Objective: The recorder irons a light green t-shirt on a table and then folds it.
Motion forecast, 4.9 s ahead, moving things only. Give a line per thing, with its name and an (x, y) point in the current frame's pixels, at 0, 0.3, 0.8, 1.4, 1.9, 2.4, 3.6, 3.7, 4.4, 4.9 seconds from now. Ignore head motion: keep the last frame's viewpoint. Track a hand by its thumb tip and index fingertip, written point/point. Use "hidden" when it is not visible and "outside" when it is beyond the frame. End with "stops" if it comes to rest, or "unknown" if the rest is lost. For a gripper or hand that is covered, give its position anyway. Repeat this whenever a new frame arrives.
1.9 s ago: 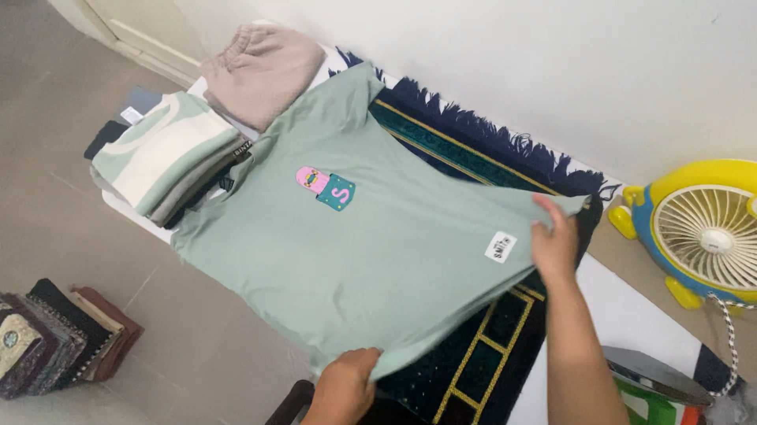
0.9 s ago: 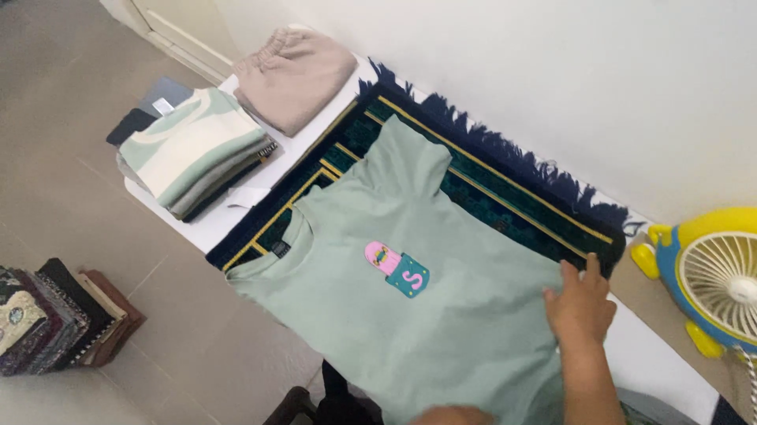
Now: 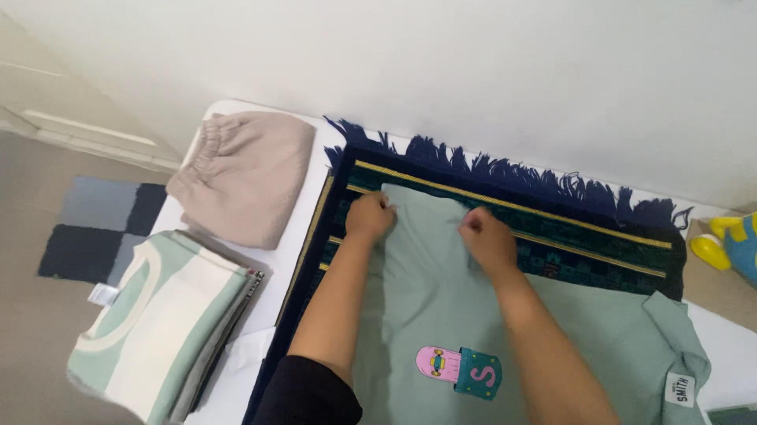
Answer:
light green t-shirt: (509, 366) (483, 367) (466, 369) (486, 390) (462, 376) (462, 376) (462, 376) (462, 376) (461, 359) (456, 364)
green corded iron: outside outside outside outside outside outside (382, 331) (378, 321) (377, 313) (394, 302)
left hand: (395, 209)/(385, 202) (395, 204)/(387, 179) (326, 329)/(314, 329) (320, 325)/(311, 324) (340, 353)/(317, 316) (355, 380)/(330, 339) (333, 402)/(306, 361) (323, 384)/(296, 352) (304, 311)/(296, 318) (303, 312)/(296, 320)
right hand: (456, 233)/(465, 228) (472, 231)/(488, 221) (368, 261)/(365, 257) (428, 334)/(424, 311) outside outside (356, 327)/(379, 313) (353, 321)/(372, 301) (353, 320)/(369, 297) (371, 308)/(387, 287)

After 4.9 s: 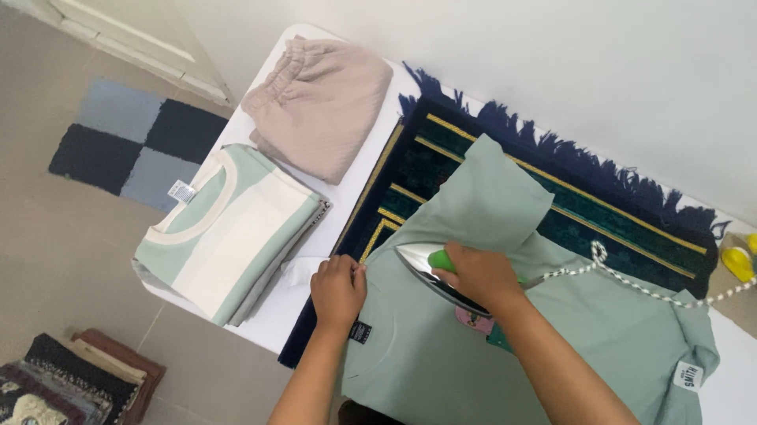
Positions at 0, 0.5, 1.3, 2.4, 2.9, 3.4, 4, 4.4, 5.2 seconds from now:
light green t-shirt: (526, 336) (528, 335) (527, 336) (530, 341) (535, 344) (537, 335) (543, 352) stops
green corded iron: (450, 272) (448, 257) (432, 243) (404, 271) (461, 270) (454, 262) (547, 288) (572, 324) (555, 340)
left hand: (363, 267)/(355, 273) (361, 266)/(353, 273) (359, 266)/(355, 271) (363, 270)/(354, 275) (374, 250)/(366, 250) (414, 195)/(415, 198) (450, 268)/(455, 243) (451, 296)/(453, 259) (449, 346)/(447, 295)
right hand: (434, 273)/(450, 255) (436, 250)/(456, 240) (416, 233)/(438, 227) (384, 265)/(402, 251) (446, 266)/(467, 244) (438, 259)/(458, 245) (529, 285)/(545, 265) (549, 322)/(569, 300) (542, 326)/(571, 321)

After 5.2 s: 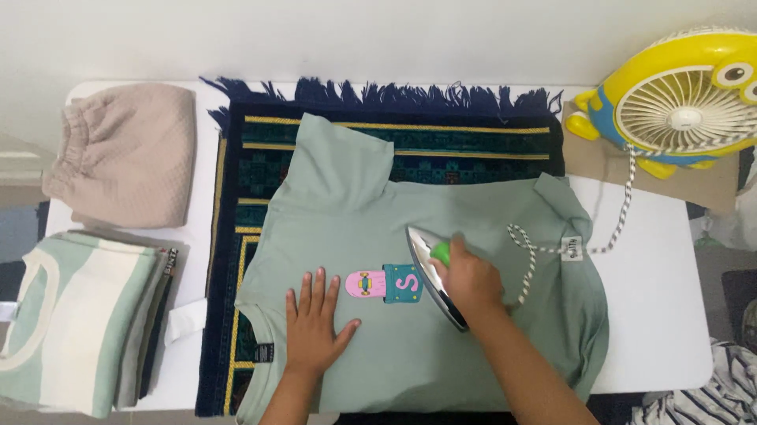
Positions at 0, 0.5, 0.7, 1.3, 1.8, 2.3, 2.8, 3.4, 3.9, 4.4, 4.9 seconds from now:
green corded iron: (444, 272) (458, 311) (456, 325) (441, 250) (480, 277) (454, 327) (414, 339) (364, 336) (477, 364) (722, 303) (705, 307)
left hand: (358, 322)/(334, 277) (357, 321)/(335, 276) (357, 321)/(334, 277) (361, 324)/(337, 278) (355, 338)/(315, 303) (352, 379)/(311, 346) (352, 380)/(301, 352) (355, 377)/(296, 353) (367, 364)/(314, 340) (380, 356)/(335, 327) (333, 356)/(288, 337)
right hand: (431, 264)/(456, 247) (449, 299)/(476, 287) (449, 317)/(476, 308) (427, 258)/(439, 236) (468, 273)/(485, 253) (436, 327)/(453, 301) (395, 333)/(410, 310) (348, 332)/(364, 306) (459, 346)/(476, 319) (701, 300)/(698, 292) (698, 322)/(703, 309)

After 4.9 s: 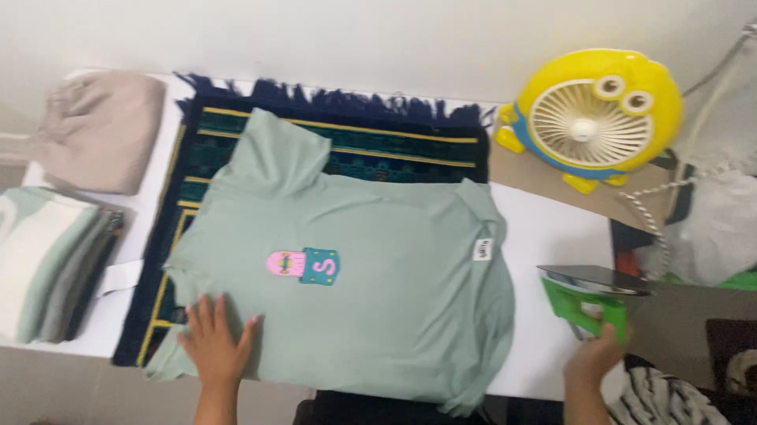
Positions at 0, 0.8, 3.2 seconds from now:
light green t-shirt: (337, 272) (326, 263) (237, 156)
left hand: (255, 320)/(216, 297) (179, 241)/(179, 242) outside
right hand: (605, 324)/(612, 313) (538, 348)/(536, 359) (585, 248)/(579, 250)

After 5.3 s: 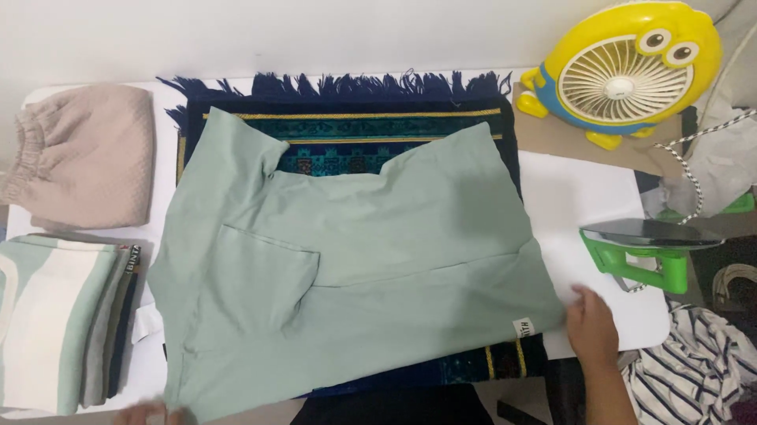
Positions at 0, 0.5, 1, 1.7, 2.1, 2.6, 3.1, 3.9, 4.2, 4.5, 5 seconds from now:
light green t-shirt: (355, 266) (365, 262) (356, 262) (337, 270) (349, 268) (347, 269) (355, 258) (351, 263) (349, 263) (355, 263) (361, 278)
left hand: (180, 402)/(158, 397) (251, 256)/(223, 240) (224, 259)/(212, 254) (183, 370)/(191, 359) (197, 355)/(189, 353) (167, 359)/(165, 360) (205, 410)/(189, 412) (174, 405)/(158, 412) (176, 401)/(167, 411) (156, 413)/(151, 423) (196, 412)/(169, 403)
right hand: (570, 302)/(573, 285) (537, 252)/(535, 243) (503, 247)/(502, 234) (323, 350)/(315, 346) (329, 329)/(336, 316) (354, 298)/(357, 288) (480, 289)/(484, 287) (547, 316)/(560, 313) (559, 313)/(562, 313) (564, 314)/(566, 318) (555, 309)/(560, 293)

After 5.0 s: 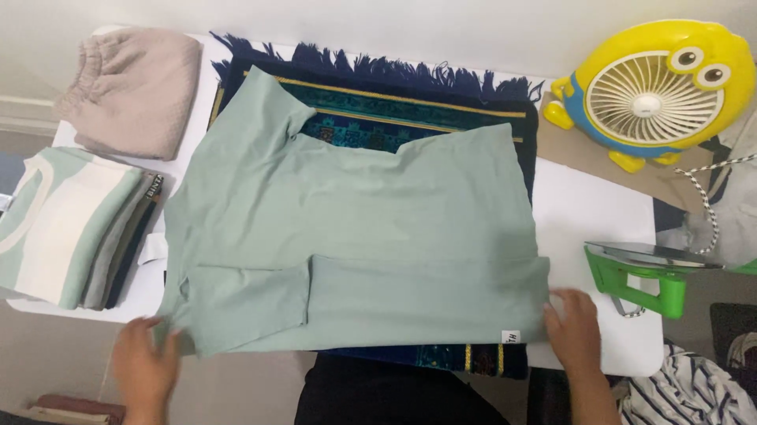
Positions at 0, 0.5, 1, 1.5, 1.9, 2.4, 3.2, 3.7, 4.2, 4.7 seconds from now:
light green t-shirt: (355, 236) (355, 248) (356, 241) (342, 230) (342, 235) (348, 224) (358, 226) (358, 226) (360, 230) (339, 223)
left hand: (180, 335)/(158, 321) (228, 283)/(228, 266) (194, 281)/(190, 274) (190, 274)/(187, 262) (214, 273)/(207, 254) (318, 261)/(325, 240) (385, 307)/(372, 258) (357, 293)/(350, 256) (200, 284)/(202, 272) (186, 290)/(179, 272)
right hand: (544, 308)/(552, 293) (534, 258)/(534, 251) (323, 271)/(324, 255) (298, 261)/(296, 246) (300, 266)/(296, 245) (534, 258)/(530, 236) (436, 301)/(441, 262) (504, 272)/(529, 243) (315, 275)/(307, 255) (307, 262)/(302, 253)

